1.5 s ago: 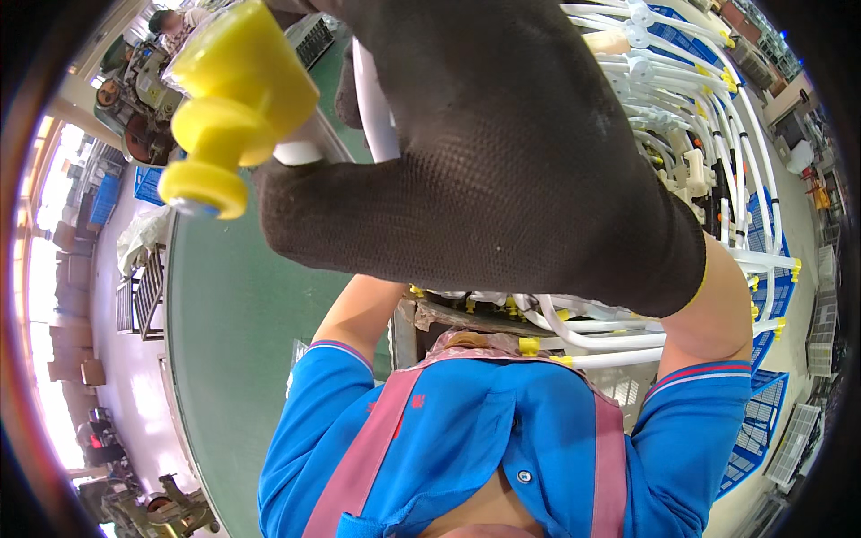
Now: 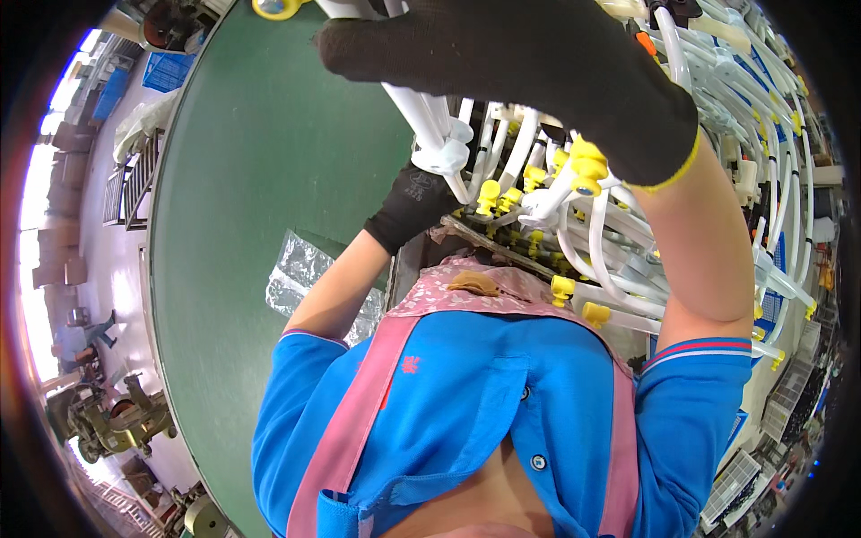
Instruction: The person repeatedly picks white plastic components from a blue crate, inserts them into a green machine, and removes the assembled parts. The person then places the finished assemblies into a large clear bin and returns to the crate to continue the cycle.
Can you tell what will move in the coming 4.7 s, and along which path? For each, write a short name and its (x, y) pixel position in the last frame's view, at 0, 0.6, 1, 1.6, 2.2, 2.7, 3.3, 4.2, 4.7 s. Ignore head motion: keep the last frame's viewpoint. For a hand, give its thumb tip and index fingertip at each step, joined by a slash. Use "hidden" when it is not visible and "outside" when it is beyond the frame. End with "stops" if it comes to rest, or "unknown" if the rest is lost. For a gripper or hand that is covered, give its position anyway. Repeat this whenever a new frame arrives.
white folding tube frame with yellow caps: (437, 121) (492, 100) (490, 65) (533, 23) (480, 66) (482, 59) (565, 67) stops
white folding tube frame with yellow caps: hidden (734, 242) (734, 242) (734, 242) (734, 242) (734, 242) (726, 216) (700, 239) (704, 237)
left hand: (459, 189)/(468, 162) (492, 188)/(489, 116) (485, 167)/(481, 158) (529, 87)/(528, 85) (474, 166)/(469, 142) (467, 148)/(471, 138) (705, 146)/(681, 124) (652, 183)/(665, 145) (643, 364)/(660, 366)
right hand: (328, 27)/outside (456, 49)/(474, 11) (726, 328)/(767, 284) (721, 291)/(741, 288) (676, 286)/(713, 274) (705, 281)/(730, 255) (768, 279)/(794, 267) (756, 305)/(775, 298) (705, 365)/(724, 359)

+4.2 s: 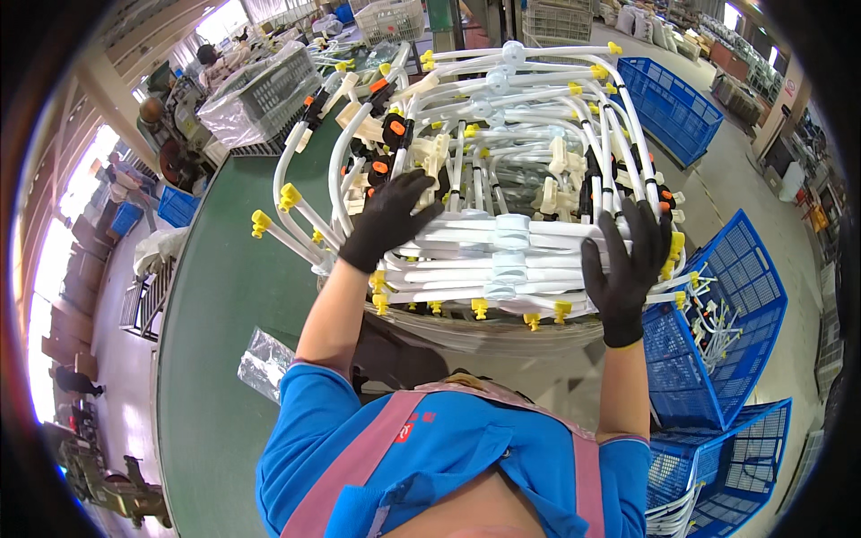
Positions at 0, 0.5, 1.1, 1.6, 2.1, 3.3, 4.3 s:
white U-shaped tube with black and orange bracket: hidden hidden hidden hidden (666, 360) (742, 336) (756, 400)
left hand: (438, 211)/(433, 181) (521, 370)/(538, 363) (626, 435)/(636, 430) (688, 402)/(686, 399) (667, 379)/(667, 375) (750, 330)/(747, 328) (779, 377)/(779, 373)
right hand: (592, 241)/(604, 216) (612, 348)/(632, 328) (661, 472)/(672, 466) (678, 472)/(680, 472) (657, 466)/(667, 473) (666, 456)/(673, 459) (673, 515)/(671, 516)

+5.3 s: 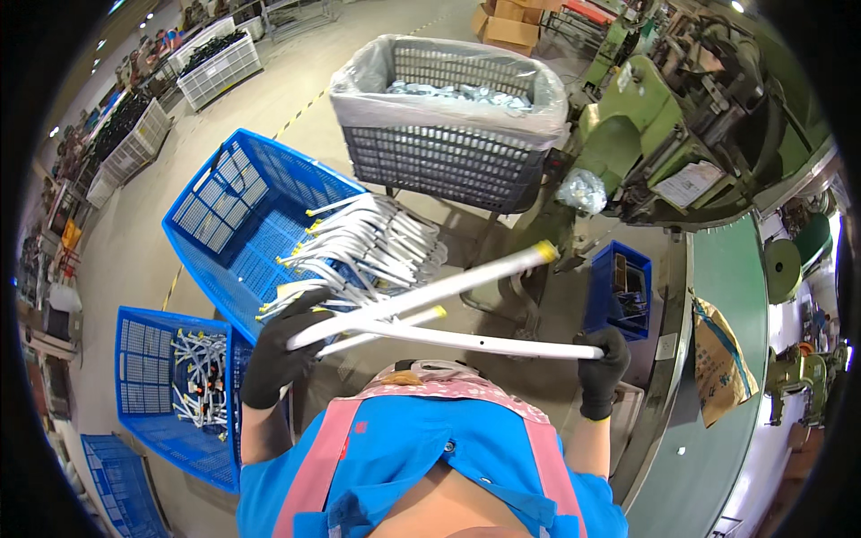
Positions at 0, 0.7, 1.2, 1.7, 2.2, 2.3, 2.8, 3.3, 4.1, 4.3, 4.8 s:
white U-shaped tube with black and orange bracket: (390, 312) (535, 255) (533, 260) (532, 258) (536, 249) (541, 250) (563, 264) (589, 293) (578, 235) (574, 236) (568, 240)
plain white U-shaped tube with yellow caps: (471, 344) (533, 298) (535, 276) (524, 270) (522, 258) (522, 255) (549, 275) (574, 308) (555, 262) (556, 264) (558, 271)
pale blue round plastic joint piece: hidden hidden hidden hidden hidden (493, 131) (565, 169) (591, 245) (585, 253) stops
left hand: (325, 348)/(331, 319) (507, 216)/(529, 206) (481, 91)/(485, 92) (478, 97)/(475, 98) (490, 135)/(489, 132) (491, 136)/(491, 134) (564, 168)/(571, 150) (595, 249)/(595, 237) (525, 209)/(526, 201) (527, 212)/(527, 200) (509, 223)/(513, 216)
right hand: (578, 336)/(592, 348) (576, 336)/(581, 326) (568, 312)/(572, 311) (560, 299)/(570, 299) (561, 292)/(573, 289) (564, 290)/(576, 287) (597, 306)/(592, 294) (622, 321)/(618, 315) (613, 277)/(607, 262) (612, 280)/(607, 265) (612, 285)/(609, 273)

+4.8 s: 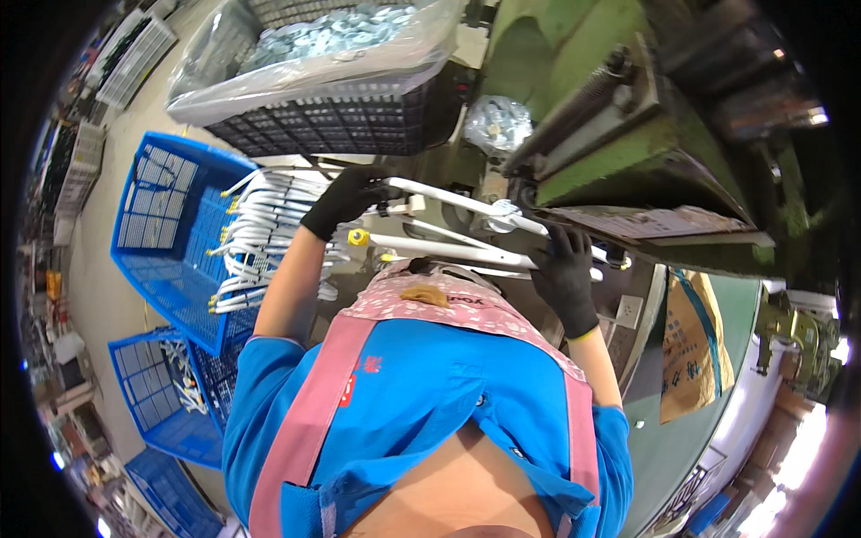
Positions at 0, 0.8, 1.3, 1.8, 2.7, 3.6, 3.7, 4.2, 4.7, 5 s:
white U-shaped tube with black and orange bracket: (471, 206) (472, 206) (472, 206) (477, 204) (472, 203) (488, 215) (486, 214) (488, 213) (493, 203) (475, 238)
plain white U-shaped tube with yellow caps: (457, 252) (501, 206) (506, 207) (505, 216) (502, 214) (512, 227) (509, 221) (503, 215) (511, 207) (487, 247)
pale blue round plastic joint piece: (503, 217) (501, 219) (500, 218) (498, 215) (490, 211) (499, 219) (498, 222) (504, 222) (515, 217) (478, 246)
pale blue round plastic joint piece: hidden hidden hidden hidden (450, 324) (501, 214) (503, 217) (508, 216) (519, 213) (480, 241)
left hand: (390, 191)/(397, 179) (391, 192)/(394, 179) (390, 194)/(396, 179) (392, 182)/(393, 174) (447, 340)/(470, 312) (497, 230)/(500, 179) (466, 199)/(475, 160) (441, 184)/(461, 167) (440, 184)/(457, 164) (456, 256)/(488, 219)
right hand: (537, 266)/(532, 250) (542, 240)/(543, 224) (527, 282)/(536, 233) (506, 273)/(530, 230) (518, 250)/(546, 214) (537, 257)/(554, 228) (542, 255)/(557, 229) (546, 248)/(558, 248) (552, 244)/(565, 234) (534, 282)/(546, 265)

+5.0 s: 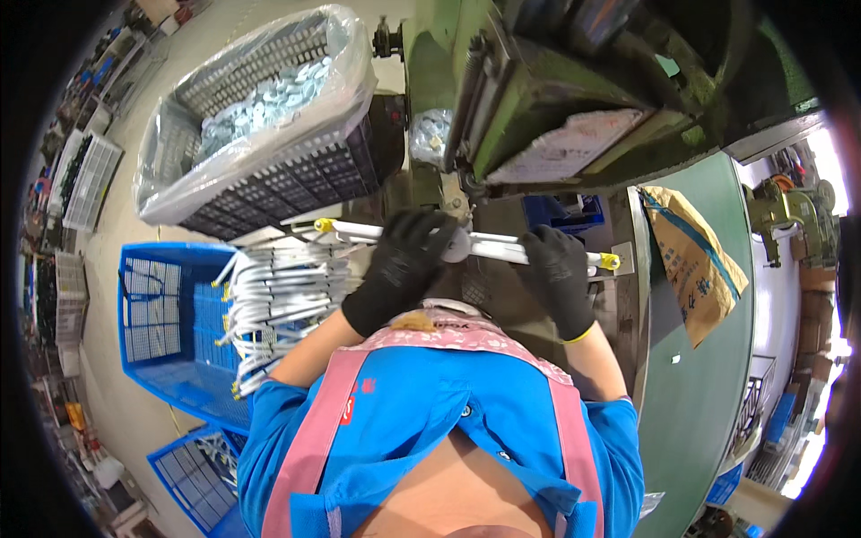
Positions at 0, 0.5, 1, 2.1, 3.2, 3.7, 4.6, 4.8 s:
white U-shaped tube with black and orange bracket: (451, 242) (484, 286) (443, 288) (412, 273) (411, 261) (466, 268) (451, 224) (449, 224)
plain white U-shaped tube with yellow caps: (464, 246) (503, 291) (445, 278) (413, 266) (409, 255) (465, 261) (442, 216) (440, 216)
pale blue round plastic joint piece: (456, 249) hidden hidden hidden hidden (470, 260) hidden hidden
pale blue round plastic joint piece: (456, 243) hidden hidden hidden hidden (471, 264) hidden hidden
pale blue round plastic joint piece: hidden hidden hidden hidden (322, 112) (474, 217) (471, 225) (471, 225)
left hand: (439, 265)/(455, 221) (449, 285)/(445, 268) (335, 276)/(330, 267) (287, 109)/(291, 103) (319, 119)/(317, 101) (475, 222)/(463, 207) (379, 228)/(370, 220) (380, 228)/(371, 223)
right hand: (518, 262)/(522, 242) (551, 316)/(548, 306) (546, 306)/(545, 294) (489, 321)/(485, 309) (486, 290)/(486, 265) (516, 276)/(513, 250) (511, 222)/(500, 195) (512, 226)/(500, 194)

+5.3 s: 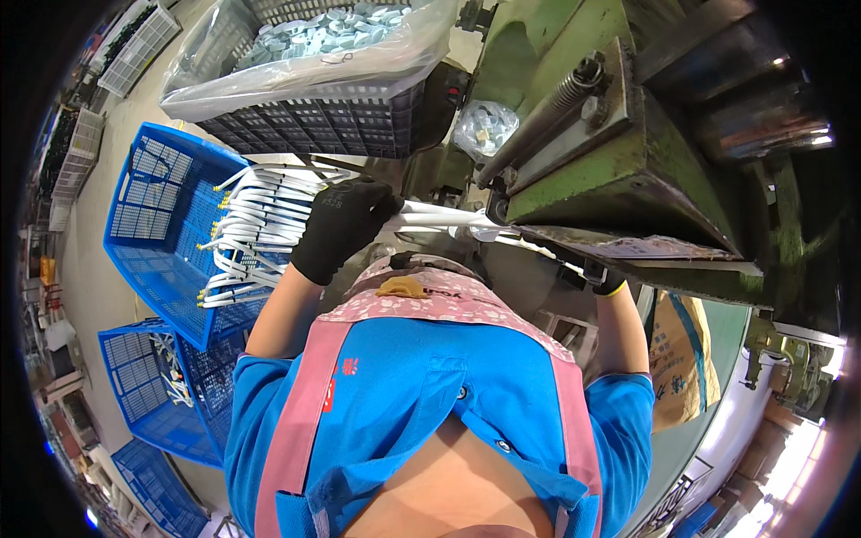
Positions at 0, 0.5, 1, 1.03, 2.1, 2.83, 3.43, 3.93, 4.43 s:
white U-shaped tube with black and orange bracket: (464, 223) (463, 223) (453, 211) (456, 212) (471, 226) (476, 231) (476, 255) (368, 364) (258, 512)
plain white U-shaped tube with yellow caps: (455, 215) (458, 207) (459, 200) (461, 200) (478, 215) (482, 213) (484, 223) (379, 342) (235, 509)
pale blue round plastic joint piece: hidden (452, 237) (457, 248) (458, 249) (455, 245) (447, 243) (431, 243) hidden hidden
pale blue round plastic joint piece: hidden (451, 239) (456, 251) (457, 252) (455, 247) (446, 246) (432, 246) hidden hidden
pale blue round plastic joint piece: (484, 231) (483, 225) (479, 221) (478, 221) (478, 224) (490, 224) (513, 243) (423, 343) (261, 502)
pale blue round plastic joint piece: hidden hidden (430, 261) (433, 257) (483, 219) (495, 218) (511, 238) (417, 346) (262, 511)
left hand: (395, 207)/(387, 204) (440, 272)/(436, 253) (444, 282)/(446, 255) (447, 277)/(449, 248) (419, 182)/(421, 167) (424, 178)/(431, 170) (436, 195)/(432, 193) (340, 336)/(323, 313) (322, 494)/(302, 501)
right hand: (565, 223)/(536, 213) (519, 261)/(521, 230) (510, 257)/(525, 237) (508, 258)/(524, 240) (520, 251)/(525, 229) (522, 251)/(535, 240) (535, 277)/(544, 253) (448, 353)/(438, 351) (315, 520)/(278, 532)

